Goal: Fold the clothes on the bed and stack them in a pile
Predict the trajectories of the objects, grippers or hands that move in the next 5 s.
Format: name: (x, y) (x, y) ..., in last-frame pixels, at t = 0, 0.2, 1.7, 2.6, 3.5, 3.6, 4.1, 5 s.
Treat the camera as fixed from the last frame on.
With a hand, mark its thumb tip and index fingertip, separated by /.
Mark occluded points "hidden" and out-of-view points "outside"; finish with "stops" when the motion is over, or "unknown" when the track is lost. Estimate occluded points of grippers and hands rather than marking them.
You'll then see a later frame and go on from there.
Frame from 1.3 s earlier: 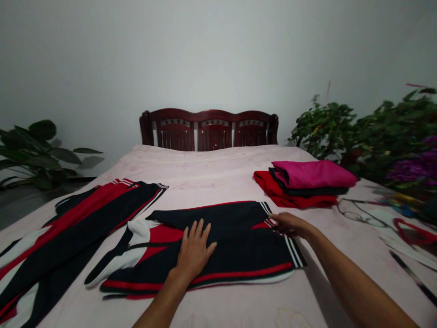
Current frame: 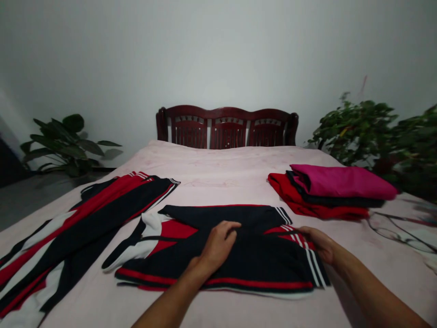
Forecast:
red, navy and white track jacket: (224, 251) (222, 252) (221, 249) (215, 249) (192, 252) (189, 253) (191, 254) (192, 250)
left hand: (233, 232)/(241, 225) (161, 217)/(163, 216) (165, 220)/(164, 212) (260, 241)/(256, 224) unknown
right hand: (290, 234)/(284, 234) (285, 234)/(281, 235) (292, 212)/(289, 210) (284, 220)/(285, 230) (210, 223)/(208, 205) (205, 226)/(202, 212) (224, 275)/(221, 233) (243, 247)/(234, 232)

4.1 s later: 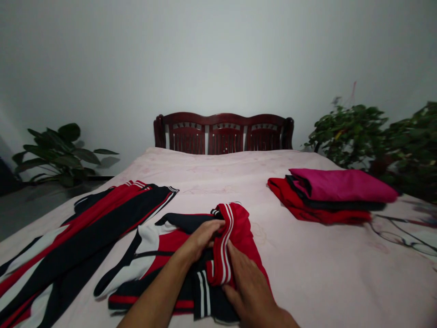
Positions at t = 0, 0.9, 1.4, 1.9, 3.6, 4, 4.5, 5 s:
red, navy and white track jacket: (193, 269) (193, 265) (194, 263) (190, 264) (191, 257) (187, 259) stops
left hand: (219, 222)/(225, 222) (203, 207)/(207, 199) (196, 224)/(204, 218) (228, 209)/(224, 209) unknown
right hand: (228, 290)/(223, 244) (247, 260)/(237, 243) (218, 303)/(200, 279) (227, 292)/(224, 279) (191, 252)/(190, 231) (195, 233)/(189, 222) (197, 215)/(200, 205) (223, 223)/(224, 218)

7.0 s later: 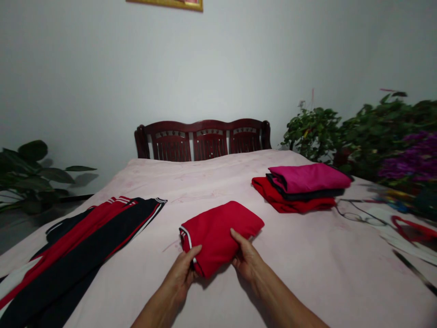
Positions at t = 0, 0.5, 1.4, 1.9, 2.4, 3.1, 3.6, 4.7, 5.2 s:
red, navy and white track jacket: (220, 235) (215, 230) (273, 172) (295, 171) (314, 170) stops
red, navy and white track jacket with blue badge: (75, 241) (75, 241) (75, 241) (75, 241) (75, 241) (75, 241) (75, 241) (11, 300) (39, 307)
left hand: (204, 243)/(205, 239) (191, 224)/(173, 224) (208, 236)/(202, 232) (212, 239)/(209, 238) (210, 241)/(211, 238) (173, 277)/(172, 257) (163, 277)/(163, 259) (64, 274)/(30, 269) (106, 257)/(106, 250)
right hand: (230, 228)/(227, 228) (223, 226)/(220, 225) (282, 160)/(280, 160) unknown

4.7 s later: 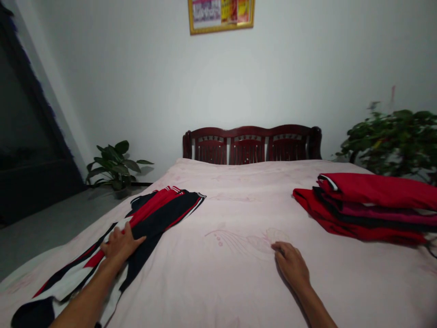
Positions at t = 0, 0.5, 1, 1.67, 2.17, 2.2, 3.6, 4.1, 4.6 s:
red, navy and white track jacket with blue badge: (126, 235) (143, 243) (206, 252) (216, 246) (285, 257) (285, 257) (251, 269) (250, 249) (253, 254)
left hand: (144, 232)/(128, 222) (170, 227)/(168, 222) (200, 295)/(216, 260) (179, 262)/(189, 251) (250, 286)/(258, 274) (252, 289)/(259, 274) (187, 255)/(191, 246) (189, 212)/(184, 212) (197, 221)/(192, 225)
right hand: (279, 251)/(272, 247) (279, 251)/(272, 246) (270, 238)/(269, 234) (233, 222)/(233, 220) (319, 227)/(327, 218) (308, 225)/(312, 214) (312, 223)/(303, 222) (260, 162)/(260, 163) (295, 249)/(290, 239)

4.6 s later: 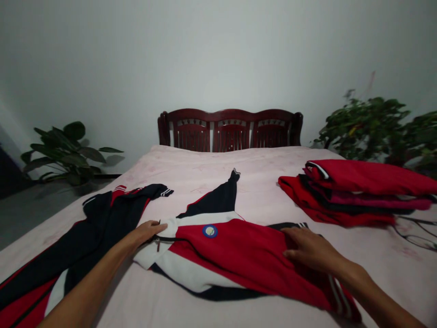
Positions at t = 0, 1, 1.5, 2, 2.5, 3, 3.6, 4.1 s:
red, navy and white track jacket with blue badge: (239, 252) (226, 230) (232, 248) (240, 258) (237, 245) (232, 241) (244, 247) (237, 253)
left hand: (171, 226)/(165, 230) (165, 234)/(159, 228) (143, 248)/(135, 239) (134, 251)/(135, 244) (197, 207)/(195, 205) (175, 188)/(177, 191) (221, 263)/(232, 259) (182, 247)/(193, 245)
right hand: (287, 248)/(281, 236) (286, 226)/(289, 218) (317, 245)/(312, 244) (336, 265)/(340, 266) (289, 222)/(289, 216) (293, 224)/(289, 221) (222, 211)/(219, 199) (269, 211)/(263, 209)

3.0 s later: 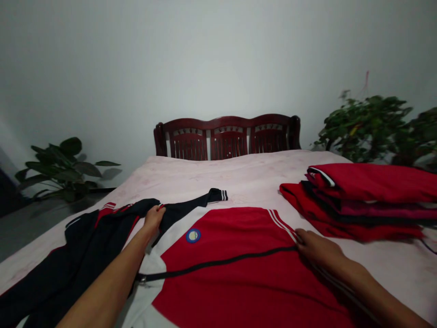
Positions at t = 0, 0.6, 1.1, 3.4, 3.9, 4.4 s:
red, navy and white track jacket with blue badge: (229, 266) (242, 277) (234, 285) (221, 271) (225, 282) (219, 290)
left hand: (164, 205)/(167, 207) (213, 302)/(228, 295) (167, 281)/(181, 276) (126, 246)/(125, 240) (133, 314)/(152, 302) (109, 320)/(116, 323)
right hand: (299, 241)/(295, 237) (216, 230)/(213, 215) (270, 227)/(263, 225) (267, 219)/(267, 214) outside outside

